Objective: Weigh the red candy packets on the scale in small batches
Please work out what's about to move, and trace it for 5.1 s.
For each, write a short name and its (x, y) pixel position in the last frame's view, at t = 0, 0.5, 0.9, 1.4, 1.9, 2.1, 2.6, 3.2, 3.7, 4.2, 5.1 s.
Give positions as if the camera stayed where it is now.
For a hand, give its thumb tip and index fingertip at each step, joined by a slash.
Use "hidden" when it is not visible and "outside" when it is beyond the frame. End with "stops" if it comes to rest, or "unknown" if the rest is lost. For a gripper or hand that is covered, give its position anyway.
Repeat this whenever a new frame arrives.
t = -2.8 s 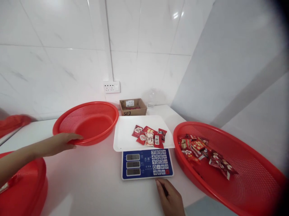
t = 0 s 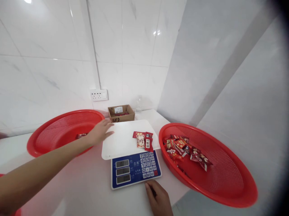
red and cream candy packet bunch: (140, 139) (139, 135) (100, 122) (90, 132) (80, 141) stops
red candy packet with white rectangular label: (148, 144) (148, 144) (148, 144) (148, 144) (151, 141) (149, 138) (107, 123) (84, 135) (58, 150) stops
left hand: (114, 131)/(115, 126) (139, 139)/(142, 132) (103, 121)/(101, 117) (104, 124)/(103, 124) (156, 146)/(155, 136) (152, 140)/(151, 135) (108, 123)/(111, 119) unknown
right hand: (147, 184)/(143, 187) (147, 184)/(144, 186) (147, 185)/(144, 187) (146, 184)/(144, 187) (147, 184)/(144, 187) (147, 184)/(144, 187) (147, 185)/(144, 187) (147, 187)/(144, 187) (147, 186)/(144, 187) (147, 185)/(144, 187) (176, 154)/(174, 143)

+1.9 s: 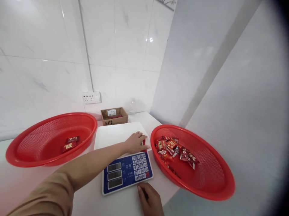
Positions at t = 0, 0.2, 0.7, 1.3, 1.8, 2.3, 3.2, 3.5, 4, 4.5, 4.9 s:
red candy packet with white rectangular label: (144, 143) (141, 140) (99, 126) (73, 140) (44, 156) stops
left hand: (148, 148)/(147, 138) (144, 142)/(143, 137) (100, 126)/(103, 122) unknown
right hand: (139, 187)/(136, 190) (139, 187)/(136, 190) (139, 188)/(136, 190) (139, 189)/(136, 190) (138, 188)/(136, 190) (139, 188)/(136, 190) (166, 155)/(165, 144) (158, 151)/(155, 141) (175, 158)/(174, 152) (161, 157)/(157, 152) (164, 133)/(162, 132)

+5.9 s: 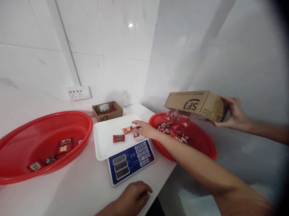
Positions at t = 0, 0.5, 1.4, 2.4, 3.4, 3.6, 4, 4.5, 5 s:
large red packet with yellow characters: hidden hidden hidden (174, 118) (129, 138) stops
right hand: (134, 130)/(131, 123) (123, 146)/(120, 139) (171, 144)/(166, 133) (170, 122)/(168, 120) (131, 143)/(125, 131) (133, 129)/(128, 123) (143, 128)/(135, 124) (160, 125)/(156, 121) (160, 163)/(157, 159)

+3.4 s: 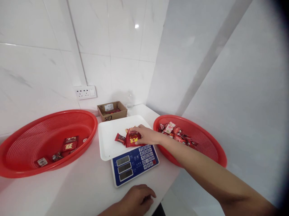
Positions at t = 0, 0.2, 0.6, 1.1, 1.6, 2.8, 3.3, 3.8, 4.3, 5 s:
red and gold candy packet: (130, 130) (130, 130) (130, 130) (130, 130) (130, 130) (133, 127) (143, 171) (153, 188) (153, 184) (153, 184)
large red packet with yellow characters: (134, 139) (133, 139) (133, 139) (133, 139) (133, 139) (133, 139) (133, 139) (133, 139) (134, 139) (131, 131)
left hand: (150, 202)/(157, 199) (150, 202)/(157, 200) (150, 202)/(157, 199) (151, 202)/(158, 200) (152, 201)/(158, 200) (136, 129)/(134, 125) (145, 174)/(146, 160) (150, 180)/(149, 165) (139, 146)/(136, 131) (135, 135)/(128, 126)
right hand: (136, 145)/(129, 132) (138, 130)/(133, 124) (148, 130)/(140, 125) (166, 128)/(161, 123) (165, 167)/(162, 163) (154, 174)/(150, 174) (156, 190)/(148, 183) (154, 184)/(151, 193) (155, 179)/(153, 188) (155, 179)/(152, 188)

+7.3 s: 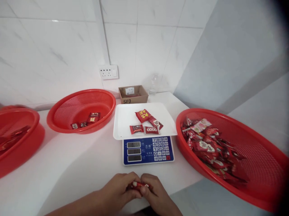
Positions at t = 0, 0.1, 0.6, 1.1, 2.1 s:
red plastic colander basket: (82, 111) (82, 111) (82, 111) (74, 138) (70, 146)
left hand: (140, 195)/(140, 191) (137, 188)/(139, 181) (94, 128)/(92, 117) (77, 139)/(84, 130) (78, 137)/(79, 136)
right hand: (140, 186)/(143, 195) (139, 182)/(141, 194) stops

